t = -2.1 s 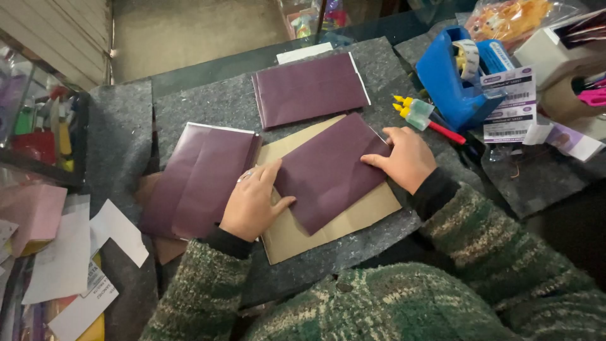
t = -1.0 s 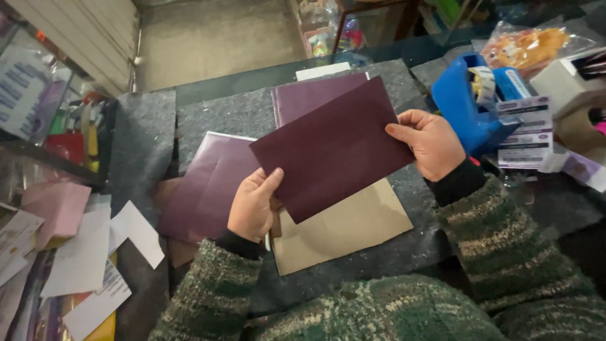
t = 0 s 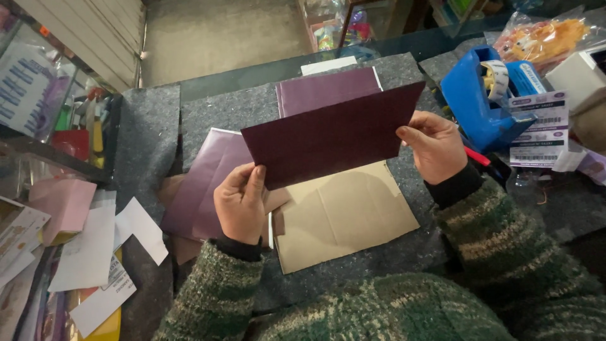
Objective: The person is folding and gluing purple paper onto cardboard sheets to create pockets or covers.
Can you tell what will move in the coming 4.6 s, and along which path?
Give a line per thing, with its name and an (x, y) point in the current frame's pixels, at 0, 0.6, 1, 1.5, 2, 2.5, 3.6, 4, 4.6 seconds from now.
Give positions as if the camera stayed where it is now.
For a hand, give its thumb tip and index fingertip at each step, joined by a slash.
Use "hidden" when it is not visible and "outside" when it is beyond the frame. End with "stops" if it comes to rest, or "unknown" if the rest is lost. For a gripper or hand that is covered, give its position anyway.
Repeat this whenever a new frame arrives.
folded purple paper sheet with white inside: (331, 135) (324, 132) (323, 122) (321, 121) (321, 126) (319, 148) (342, 146) (339, 152) (341, 164)
left hand: (260, 169)/(265, 165) (251, 168)/(254, 165) (261, 165)/(264, 167) (263, 165)/(266, 168) (268, 169)/(275, 170) (261, 163)/(270, 154) (320, 135)/(316, 128) (311, 136)/(317, 133) (299, 131)/(306, 127)
right hand: (403, 131)/(405, 130) (390, 145)/(393, 148) (389, 141)/(404, 148) (391, 137)/(397, 144) (388, 132)/(388, 135) (381, 144)/(377, 143) (400, 108)/(400, 104) (386, 103)/(385, 104) (375, 113)/(374, 118)

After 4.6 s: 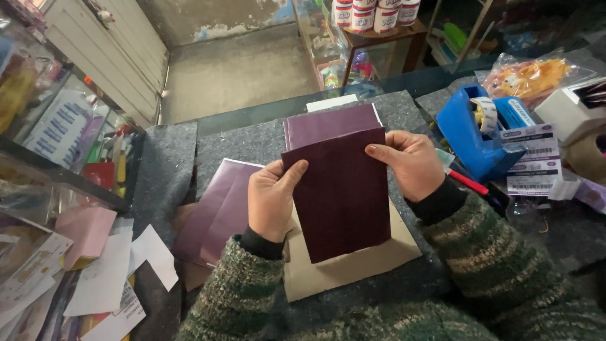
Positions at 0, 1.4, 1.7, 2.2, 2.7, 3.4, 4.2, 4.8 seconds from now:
folded purple paper sheet with white inside: (341, 194) (336, 186) (338, 187) (339, 189) (332, 188) (345, 208) (347, 219) (346, 225)
left hand: (302, 163)/(308, 160) (287, 157)/(295, 153) (291, 158)/(297, 154) (292, 158)/(297, 156) (289, 156)/(297, 150) (313, 167)/(317, 164) (315, 170)/(323, 159) (317, 175)/(326, 152)
right hand: (371, 148)/(370, 152) (359, 161)/(364, 163) (359, 162)/(358, 163) (360, 161)/(360, 166) (358, 161)/(360, 145) (360, 169)/(363, 140) (356, 177)/(344, 151) (352, 167)/(341, 161)

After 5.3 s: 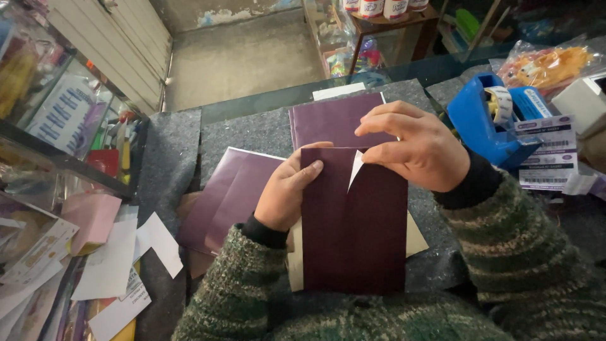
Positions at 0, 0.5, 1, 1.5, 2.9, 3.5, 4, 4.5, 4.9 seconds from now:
folded purple paper sheet with white inside: (354, 221) (351, 218) (351, 216) (339, 212) (338, 182) (335, 179) (338, 178) (356, 184) (363, 184)
left hand: (319, 164)/(331, 146) (315, 162)/(326, 147) (308, 158)/(319, 144) (310, 159)/(318, 146) (311, 170)/(318, 173) (307, 169)/(313, 169) (310, 173)/(307, 164) (310, 174)/(303, 163) (307, 171)/(306, 157)
right hand: (366, 165)/(369, 160) (371, 167)/(373, 161) (379, 173)/(383, 164) (372, 166)/(365, 152) (398, 133)/(394, 131) (405, 161)/(400, 157) (413, 155)/(410, 160) (442, 163)/(428, 158) (446, 157)/(433, 148)

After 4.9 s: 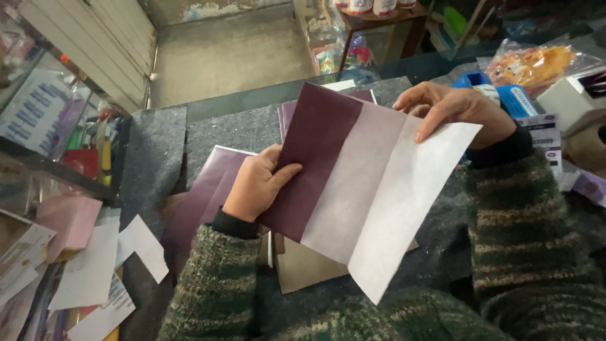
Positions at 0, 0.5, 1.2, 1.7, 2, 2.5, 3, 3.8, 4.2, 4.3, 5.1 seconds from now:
folded purple paper sheet with white inside: (355, 180) (354, 175) (347, 178) (345, 186) (338, 187) (342, 179) (336, 175) (345, 193) stops
left hand: (298, 167)/(298, 153) (296, 162)/(288, 161) (285, 153)/(293, 159) (282, 156)/(294, 156) (289, 159)/(295, 168) (290, 153)/(289, 156) (280, 150)/(282, 146) (312, 203)/(312, 205) (325, 227)/(308, 213) (323, 230)/(307, 214) (318, 225)/(304, 230)
right hand: (437, 153)/(424, 144) (428, 137)/(418, 139) (419, 158)/(408, 154) (423, 158)/(414, 157) (418, 161)/(410, 162) (415, 164)/(404, 165) (412, 159)/(405, 163) (399, 165)/(395, 164) (397, 155)/(395, 157) (395, 157)/(391, 156) (392, 154)/(393, 160)

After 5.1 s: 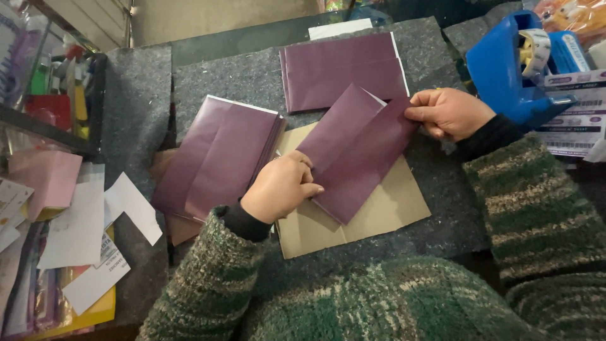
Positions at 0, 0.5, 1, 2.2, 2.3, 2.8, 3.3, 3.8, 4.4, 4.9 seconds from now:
left hand: (322, 190)/(306, 195) (322, 192)/(306, 194) (321, 196)/(303, 187) (314, 189)/(300, 186) (314, 190)/(300, 186) (315, 192)/(301, 190) (315, 191)/(301, 188) (316, 191)/(302, 187) (316, 191)/(313, 171) (317, 196)/(339, 171)
right hand: (409, 111)/(408, 118) (404, 126)/(401, 122) (404, 133)/(404, 121) (402, 135)/(406, 123) (402, 136)/(406, 125) (402, 138)/(406, 127) (403, 138)/(405, 124) (403, 138)/(404, 123) (401, 141)/(406, 126) (384, 140)/(392, 110)

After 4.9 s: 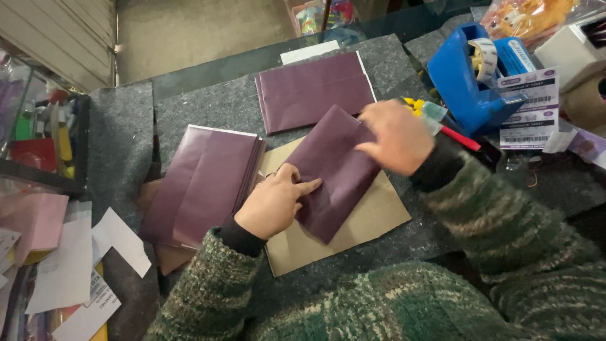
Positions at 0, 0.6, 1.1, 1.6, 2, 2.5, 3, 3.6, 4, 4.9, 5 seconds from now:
left hand: (300, 209)/(319, 182) (302, 207)/(321, 180) (339, 196)/(329, 184) (351, 211)/(337, 169) (361, 221)/(358, 177) (361, 225)/(365, 185) (356, 241)/(363, 200) (339, 266)/(343, 218) (338, 268)/(340, 222) (346, 172)/(330, 141) (352, 170)/(327, 131)
right hand: (358, 150)/(361, 121) (344, 206)/(349, 145) (357, 199)/(364, 136) (355, 228)/(349, 172) (369, 228)/(376, 166) (379, 203)/(394, 145) (375, 231)/(372, 174) (361, 204)/(370, 145) (329, 195)/(324, 143) (324, 163)/(321, 116) (324, 162)/(322, 116)

